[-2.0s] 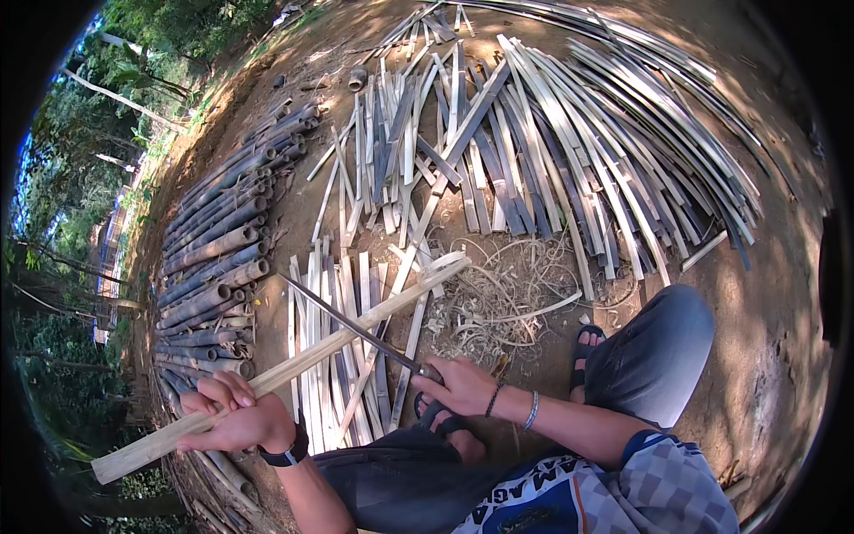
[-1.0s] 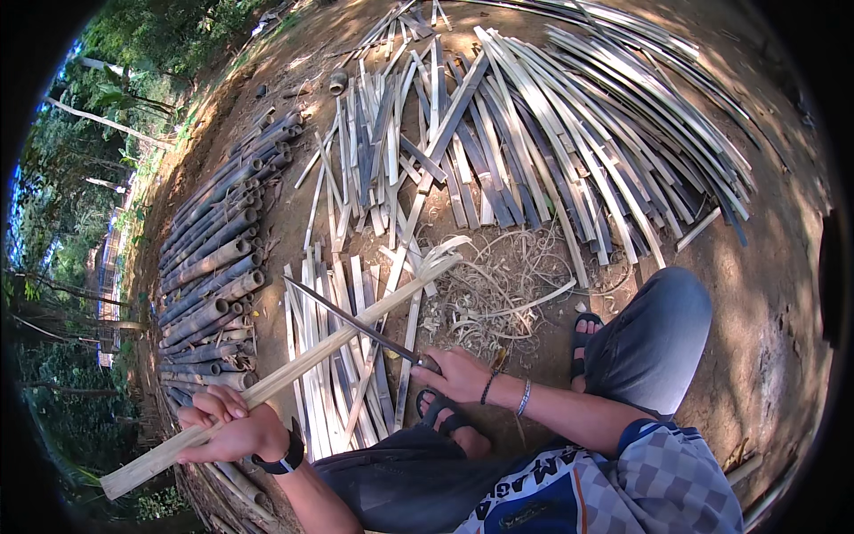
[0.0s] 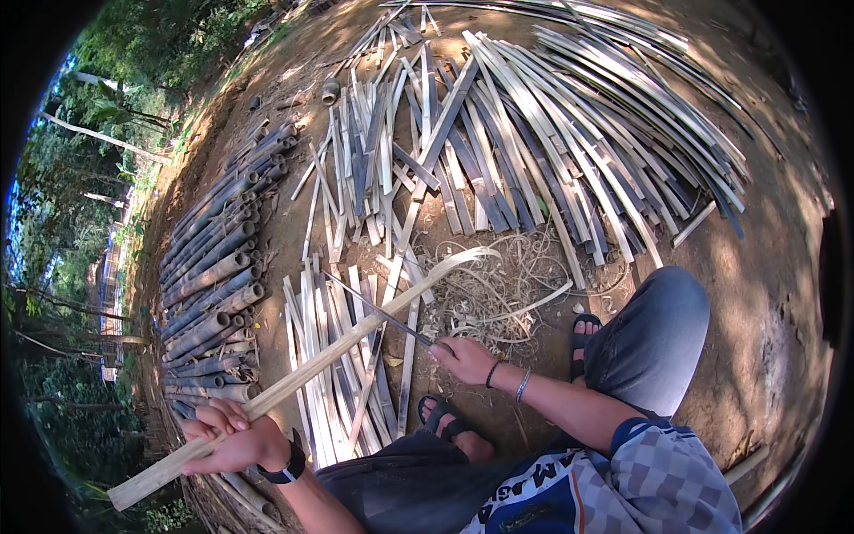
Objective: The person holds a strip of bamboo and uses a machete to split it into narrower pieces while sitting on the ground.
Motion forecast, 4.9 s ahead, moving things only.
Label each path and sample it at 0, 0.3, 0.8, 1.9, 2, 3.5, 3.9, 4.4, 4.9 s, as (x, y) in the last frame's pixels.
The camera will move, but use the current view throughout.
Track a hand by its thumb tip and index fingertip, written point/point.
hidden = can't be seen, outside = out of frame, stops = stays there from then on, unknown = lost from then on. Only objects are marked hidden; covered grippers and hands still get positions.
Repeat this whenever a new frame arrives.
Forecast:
long pale bamboo strip: (307, 371) (306, 371) (306, 368) (308, 363) (308, 361) (282, 395) (279, 402) (276, 414) (153, 311)
dark-bladed machete: (392, 319) (416, 309) (413, 309) (456, 291) (480, 289) (396, 343) (402, 336) (388, 343) (407, 297)
left hand: (180, 469)/(212, 434) (179, 467)/(207, 431) (179, 467)/(208, 431) (177, 463)/(207, 429) (176, 462)/(206, 427) (188, 474)/(216, 437) (189, 480)/(219, 442) (199, 487)/(226, 442) (144, 345)/(207, 308)
right hand: (434, 348)/(449, 354) (440, 335)/(455, 347) (438, 336)/(456, 346) (462, 318)/(476, 331) (470, 313)/(483, 328) (422, 388)/(435, 396) (427, 383)/(441, 396) (426, 388)/(440, 401) (443, 355)/(449, 373)

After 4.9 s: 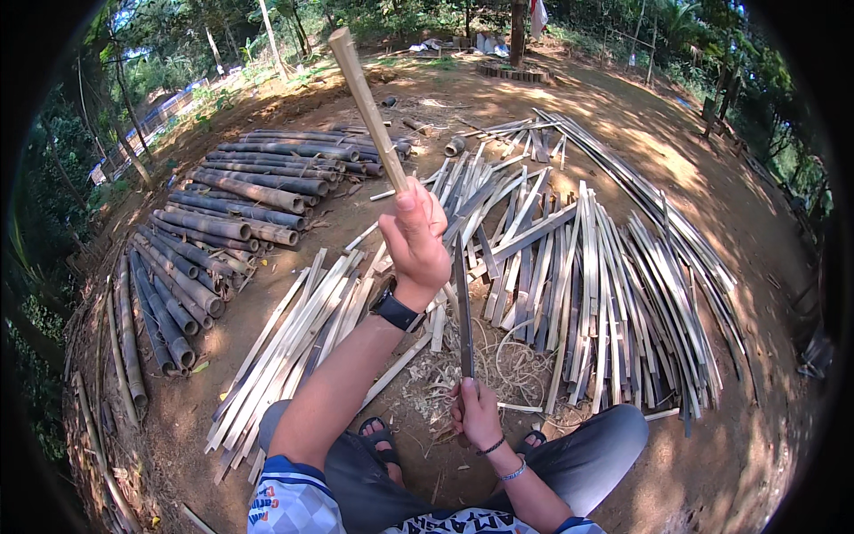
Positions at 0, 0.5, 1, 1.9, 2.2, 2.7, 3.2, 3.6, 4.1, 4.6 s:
long pale bamboo strip: (400, 184) (448, 133) (449, 126) (460, 129) (468, 124) (479, 127) (491, 134) (467, 138) (461, 140) (468, 140)
dark-bladed machete: (466, 327) (479, 322) (551, 284) (538, 280) (495, 334) (487, 320) (492, 320) (572, 276) (575, 266) (530, 277)
left hand: (392, 194)/(418, 221) (452, 143)/(468, 182) (448, 134)/(465, 177) (460, 138)/(467, 180) (471, 134)/(478, 178) (467, 138)/(474, 181) (473, 141)/(479, 184) (466, 146)/(472, 189) stops
right hand: (463, 380)/(452, 398) (482, 364)/(467, 384) (519, 355)/(491, 370) (534, 342)/(503, 360) (498, 361)/(479, 380) (499, 355)/(476, 374) (501, 359)/(480, 378) (552, 346)/(512, 362) (551, 344)/(511, 364) (510, 344)/(486, 371)

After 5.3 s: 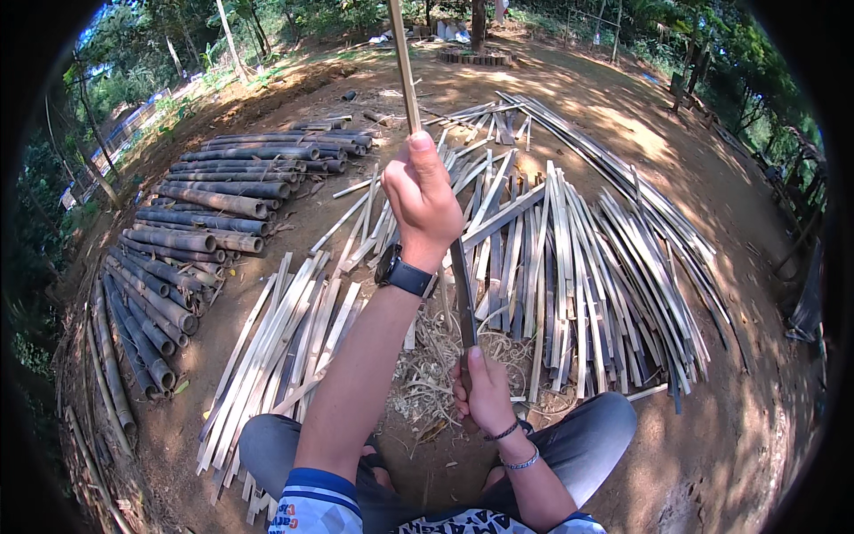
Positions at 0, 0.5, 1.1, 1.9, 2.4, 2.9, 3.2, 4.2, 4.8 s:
long pale bamboo strip: (415, 123) (431, 123) (445, 124) (427, 128) (436, 131) (449, 137) (457, 135) (425, 128) (403, 127)
dark-bladed machete: (466, 300) (498, 262) (536, 274) (521, 259) (541, 254) (547, 256) (474, 314) (475, 298) (447, 323)
left hand: (416, 127)/(428, 175) (437, 132)/(445, 176) (450, 133)/(457, 174) (429, 135)/(440, 178) (440, 136)/(446, 181) (458, 143)/(461, 183) (464, 145)/(469, 180) (429, 137)/(442, 175) (402, 136)/(415, 185)
right hand: (478, 347)/(461, 376) (505, 336)/(479, 367) (506, 353)/(478, 379) (525, 330)/(489, 360) (528, 336)/(491, 362) (531, 332)/(491, 355) (487, 345)/(468, 373) (486, 342)/(470, 372) (437, 374)/(447, 375)

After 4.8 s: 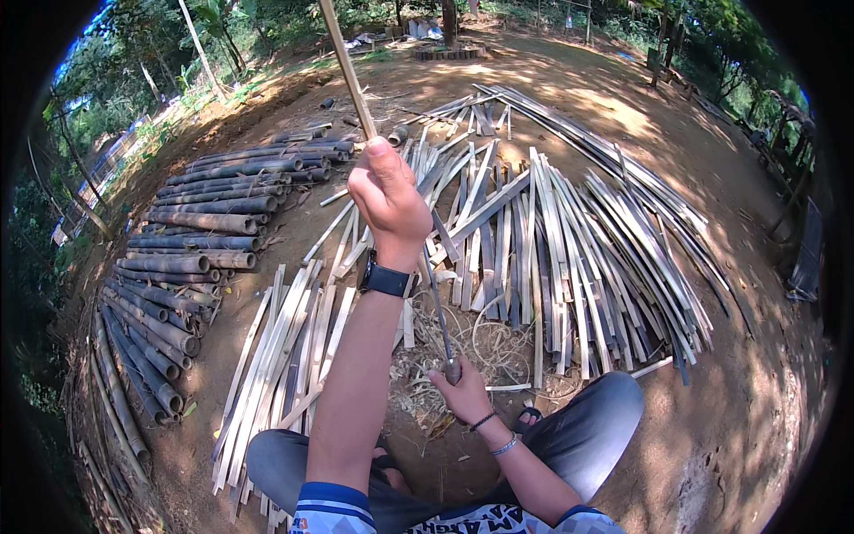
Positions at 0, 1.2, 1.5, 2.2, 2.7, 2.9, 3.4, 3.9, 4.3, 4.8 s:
long pale bamboo strip: (370, 129) (348, 234) (291, 265) (255, 307) (243, 326) (232, 335) (168, 132) (243, 343) (235, 335) (238, 338)
dark-bladed machete: (440, 318) (434, 330) (430, 334) (425, 298) (433, 306) (485, 248) (483, 249) (471, 253) (439, 310) (435, 332)
left hand: (369, 138)/(388, 183) (216, 94)/(278, 114) (123, 183)/(191, 193) (129, 187)/(215, 191) (141, 184)/(220, 188) (131, 178)/(214, 184) (161, 155)/(238, 157) (138, 155)/(226, 170) (134, 178)/(218, 186) (144, 171)/(232, 183)
right hand: (435, 369)/(446, 369) (434, 381)/(441, 389) (452, 369)/(435, 394) (445, 345)/(438, 374) (456, 348)/(444, 381) (482, 348)/(452, 375) (476, 343)/(450, 371) (476, 340)/(446, 373) (456, 344)/(444, 375) (450, 351)/(445, 377)

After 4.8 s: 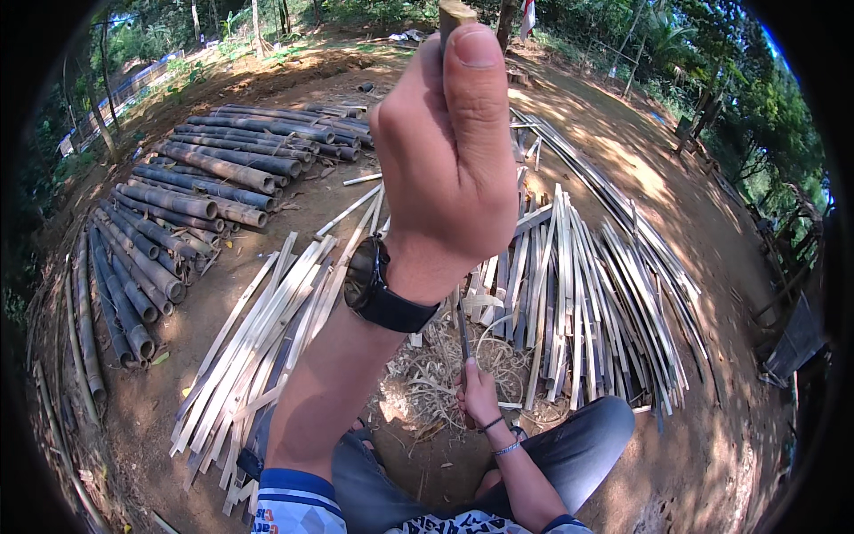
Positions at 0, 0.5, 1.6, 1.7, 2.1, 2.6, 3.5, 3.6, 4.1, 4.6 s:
long pale bamboo strip: (454, 299) (474, 292) hidden hidden hidden (505, 265) (397, 218) (394, 224) (414, 233) (442, 231)
dark-bladed machete: (464, 336) (468, 339) (463, 337) (469, 328) (467, 348) (468, 352) (449, 350) (449, 352) (450, 351) (458, 368)
left hand: (481, 39)/(478, 122) (474, 37)/(471, 122) outside/(519, 82) outside/(499, 82) outside/(526, 86) (520, 12)/(491, 105) unknown
right hand: (476, 357)/(463, 381) (474, 367)/(461, 391) (465, 359)/(456, 380) (474, 353)/(461, 376) (464, 367)/(464, 384) (469, 362)/(465, 377) (442, 379)/(444, 399) (442, 382)/(444, 402) (453, 376)/(445, 396) (453, 390)/(454, 406)

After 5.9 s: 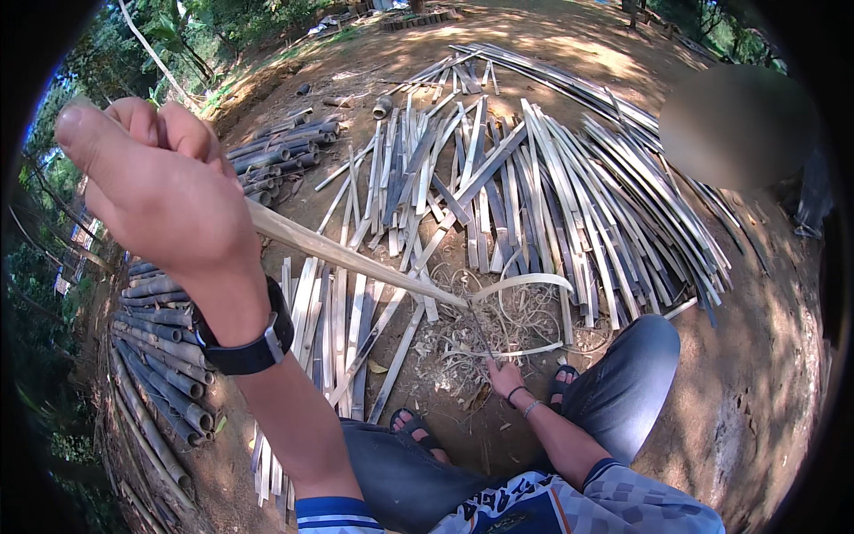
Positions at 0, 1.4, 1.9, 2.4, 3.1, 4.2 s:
long pale bamboo strip: (318, 246) (242, 281) (256, 277) hidden hidden (288, 327)
dark-bladed machete: (482, 336) (462, 332) (468, 350) (456, 289) (486, 339) (465, 344)
left hand: (76, 118)/(144, 133) (89, 206)/(96, 197) (64, 202)/(90, 175) unknown
right hand: (481, 356)/(492, 372) (484, 342)/(480, 364) (470, 363)/(479, 372) (469, 348)/(467, 361) (481, 358)/(489, 375) (461, 386)/(472, 383)

